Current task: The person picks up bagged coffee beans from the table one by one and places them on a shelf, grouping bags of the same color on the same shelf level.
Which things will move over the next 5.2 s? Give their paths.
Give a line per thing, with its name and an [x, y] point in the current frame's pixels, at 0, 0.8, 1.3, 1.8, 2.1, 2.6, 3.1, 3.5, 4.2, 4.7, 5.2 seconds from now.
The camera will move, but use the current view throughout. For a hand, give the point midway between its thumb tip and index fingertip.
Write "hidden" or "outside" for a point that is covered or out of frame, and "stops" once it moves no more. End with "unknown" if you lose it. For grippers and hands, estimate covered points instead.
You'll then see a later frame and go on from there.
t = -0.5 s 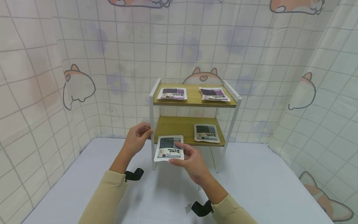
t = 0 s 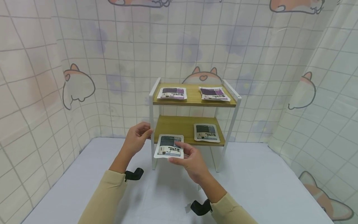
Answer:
white and dark green coffee bean bag: [169, 146] [170, 142] [169, 141] [169, 140] [170, 139] [171, 136] [171, 135] [171, 134] stops
right hand: [172, 149] [172, 145] [172, 144] [171, 144] [172, 143] [172, 141] [173, 140] [173, 139] [173, 138] stops

